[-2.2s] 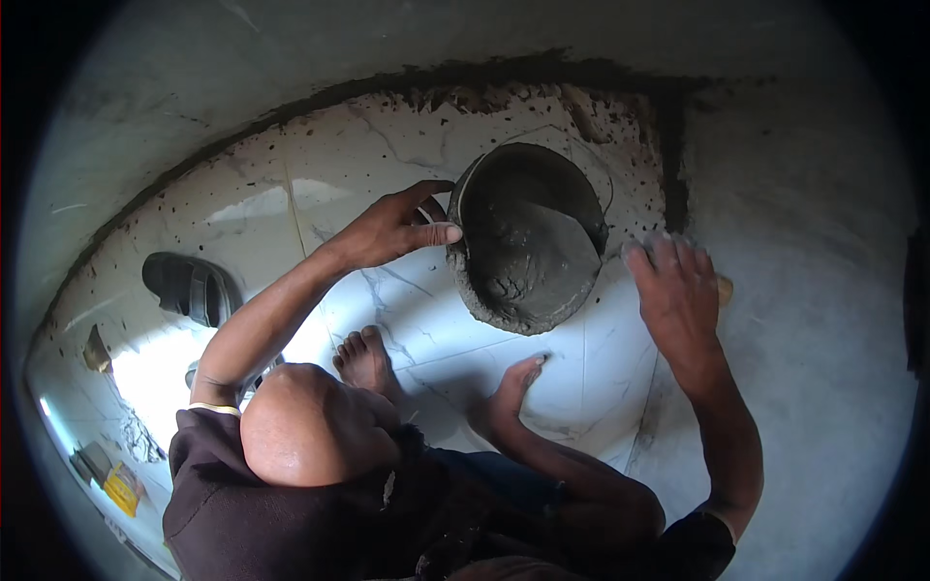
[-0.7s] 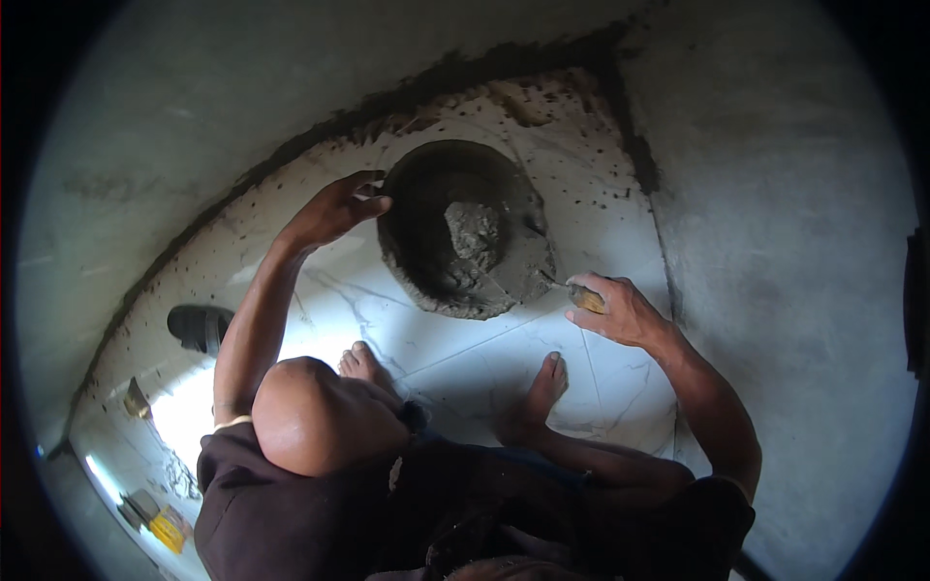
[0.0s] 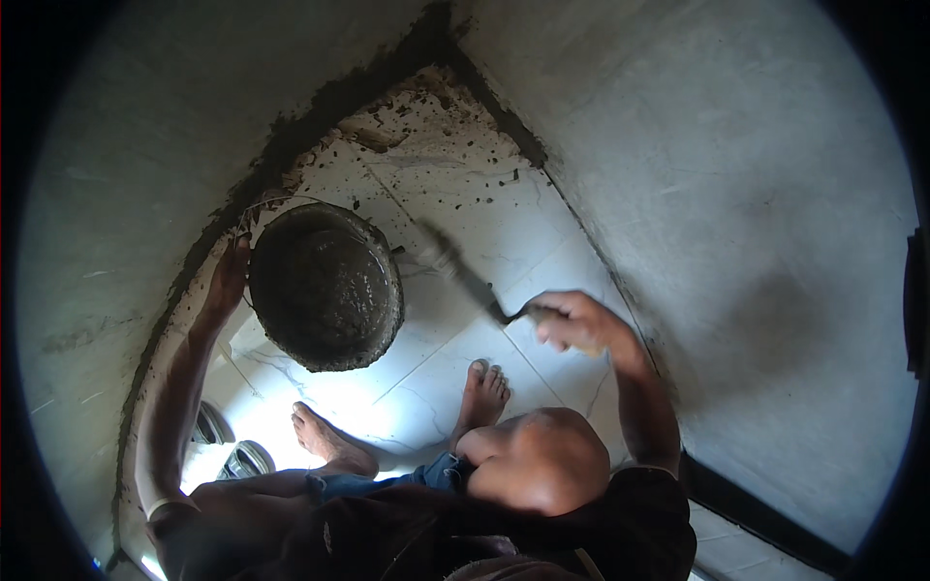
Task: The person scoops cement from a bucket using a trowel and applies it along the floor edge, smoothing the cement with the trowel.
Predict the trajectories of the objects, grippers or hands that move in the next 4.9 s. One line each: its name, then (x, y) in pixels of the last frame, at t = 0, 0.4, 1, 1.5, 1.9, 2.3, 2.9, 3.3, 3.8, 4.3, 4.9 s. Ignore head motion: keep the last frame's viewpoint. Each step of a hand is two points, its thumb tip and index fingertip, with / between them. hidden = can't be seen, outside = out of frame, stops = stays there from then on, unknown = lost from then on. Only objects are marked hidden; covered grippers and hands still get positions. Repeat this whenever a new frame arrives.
steel trowel with wooden handle: (477, 288) (579, 197) (565, 219) (569, 227) (569, 228) (560, 220) (581, 204) (561, 184) (563, 215) (587, 223) (562, 208)
left hand: (243, 239)/(254, 237) (248, 224)/(262, 225) (246, 222)/(269, 217) (242, 226)/(271, 222) (249, 226)/(276, 225) (246, 224)/(272, 224) (242, 228)/(270, 227) (247, 223)/(277, 225) stops
right hand: (541, 330)/(526, 316) (597, 260)/(598, 252) (559, 266)/(572, 249) (563, 279)/(576, 262) (558, 275)/(570, 266) (557, 275)/(569, 262) (575, 257)/(584, 242) (560, 237)/(570, 223) (558, 268)/(570, 252) (574, 276)/(587, 263) (555, 255)/(564, 239)

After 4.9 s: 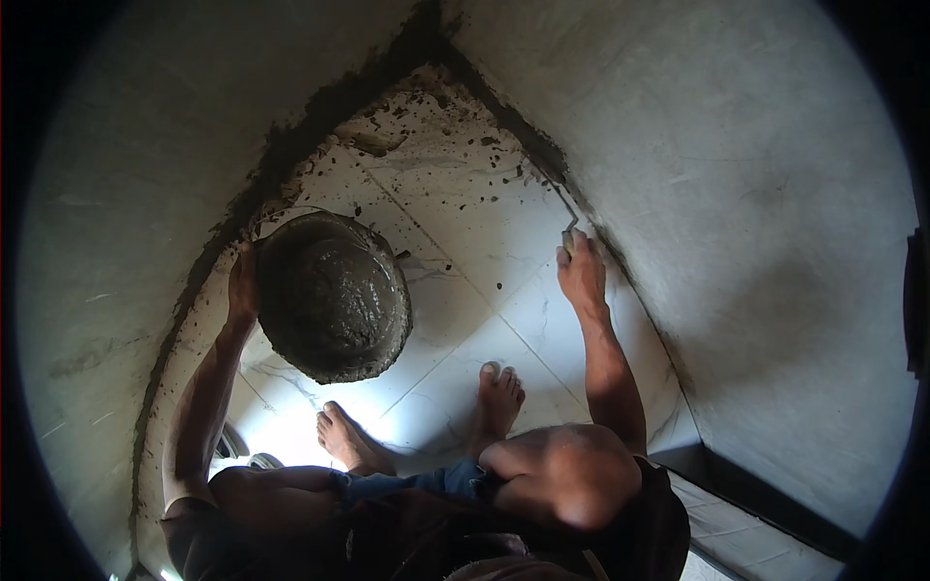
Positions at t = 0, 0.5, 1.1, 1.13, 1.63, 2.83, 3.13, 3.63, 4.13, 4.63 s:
steel trowel with wooden handle: (565, 202) (569, 188) (411, 269) (403, 268) (381, 308) (575, 183) (378, 274) (384, 331) (399, 324) (428, 286)
left hand: (246, 245)/(277, 244) (248, 242)/(280, 240) (255, 245)/(276, 237) (255, 242)/(276, 235) (255, 237)/(278, 238) (250, 245)/(275, 238) (258, 247)/(266, 228) (256, 239)/(278, 241) stops
right hand: (561, 251)/(570, 233) (565, 239)/(575, 222) (492, 305)/(481, 275) (478, 300)/(468, 271) (437, 317)/(436, 289) (599, 266)/(599, 246) (460, 303)/(441, 269) (443, 314)/(431, 286) (472, 336)/(461, 307) (506, 310)/(492, 277)

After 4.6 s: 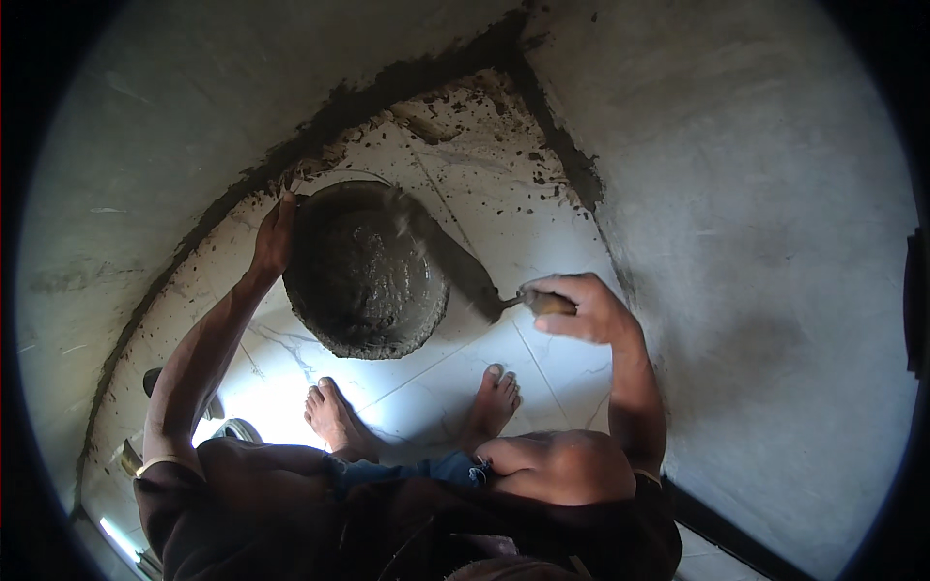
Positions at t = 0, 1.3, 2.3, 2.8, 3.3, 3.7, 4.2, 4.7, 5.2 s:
steel trowel with wooden handle: (469, 279) (420, 312) (630, 207) (579, 213) (609, 237) (608, 213) (616, 201) (607, 192) (586, 188)
right hand: (542, 316)/(531, 284) (499, 312)/(488, 290) (647, 274)/(645, 263) (568, 255)/(582, 248) (588, 283)/(601, 274) (591, 263)/(598, 259) (600, 248)/(614, 238) (591, 241)/(601, 231) (575, 232)/(583, 229)

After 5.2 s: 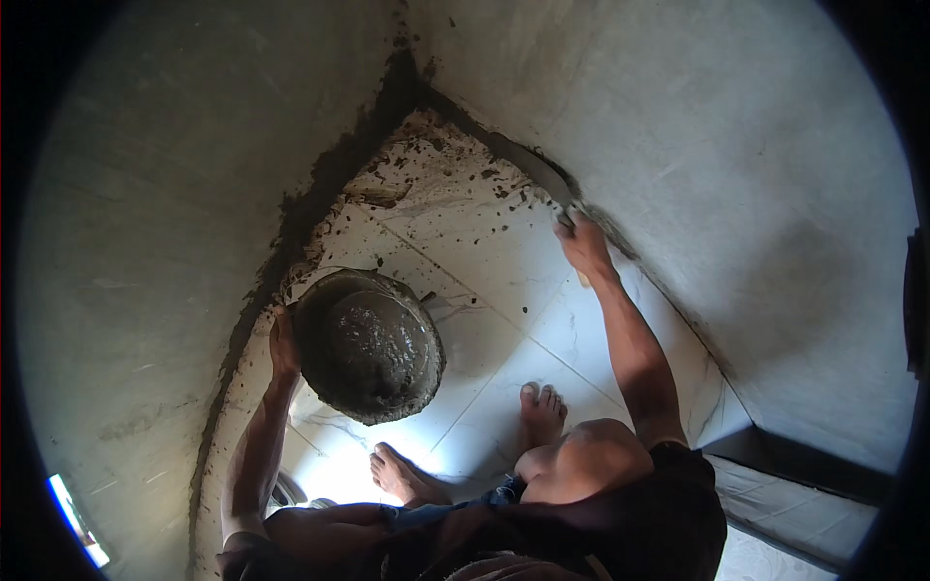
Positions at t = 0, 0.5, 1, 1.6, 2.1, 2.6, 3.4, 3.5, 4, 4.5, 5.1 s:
steel trowel with wooden handle: (549, 180) (521, 163) (536, 168) (528, 171) (573, 205) (533, 162) (516, 179) (519, 169) (542, 181) (526, 165) (561, 184)
right hand: (557, 227)/(566, 219) (527, 210)/(533, 203) (550, 207)/(556, 195) (533, 216)/(542, 209) (575, 257)/(580, 243) (541, 204)/(549, 195) (528, 224)/(537, 214) (523, 215)/(533, 206) (544, 229)/(552, 215) (535, 214)/(544, 199) (574, 230)/(580, 217)

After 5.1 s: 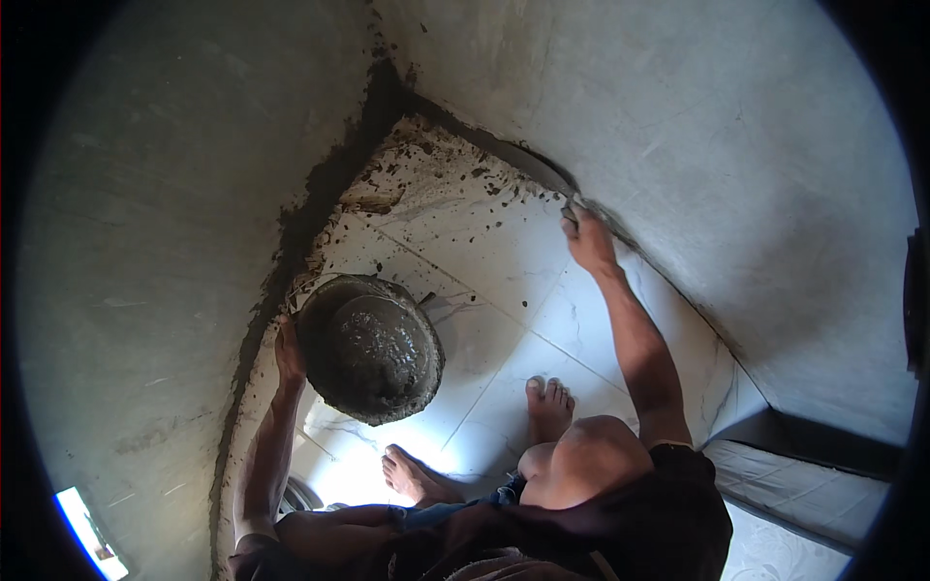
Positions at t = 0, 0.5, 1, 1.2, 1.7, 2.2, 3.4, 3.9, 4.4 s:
steel trowel with wooden handle: (549, 176) (559, 187) (575, 191) (607, 195) (384, 320) (406, 357) (428, 339) (439, 340) (506, 390)
left hand: (283, 314)/(311, 311) (282, 313)/(309, 312) (283, 314)/(312, 309) (286, 315)/(313, 308) (291, 307)/(313, 304) (296, 300)/(323, 298) (293, 293)/(313, 290) (301, 301)/(313, 288) (281, 306)/(306, 305)
right hand: (567, 221)/(571, 207) (579, 235)/(584, 221) (594, 241)/(597, 228) (611, 259)/(616, 246) (444, 319)/(424, 294) (436, 345)/(440, 324) (488, 360)/(483, 328) (501, 364)/(499, 332) (576, 402)/(561, 377)

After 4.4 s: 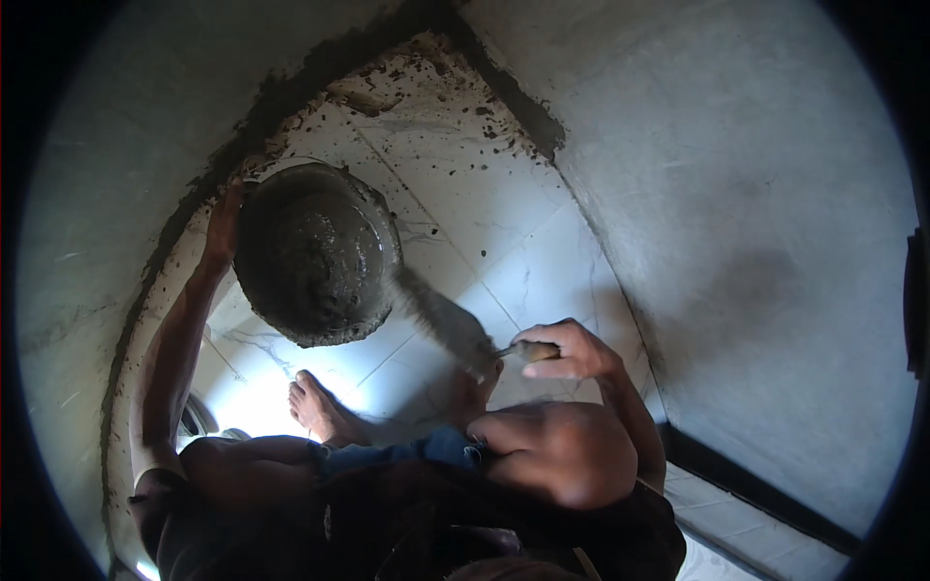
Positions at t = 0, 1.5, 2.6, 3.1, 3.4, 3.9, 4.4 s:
steel trowel with wooden handle: (462, 336) (384, 281) (541, 266) (578, 233) (569, 251) (598, 210) (576, 209)
left hand: (236, 179)/(262, 186) (263, 164)/(280, 172) (244, 176)/(266, 182) (243, 180)/(259, 177) (234, 181)/(254, 180) (228, 187)/(244, 181) (236, 175)/(258, 183)
right hand: (534, 367)/(521, 337) (457, 281)/(444, 258) (588, 312)/(580, 298) (588, 292)/(600, 279) (572, 304)/(585, 286) (601, 260)/(608, 248) (575, 259)/(586, 244)

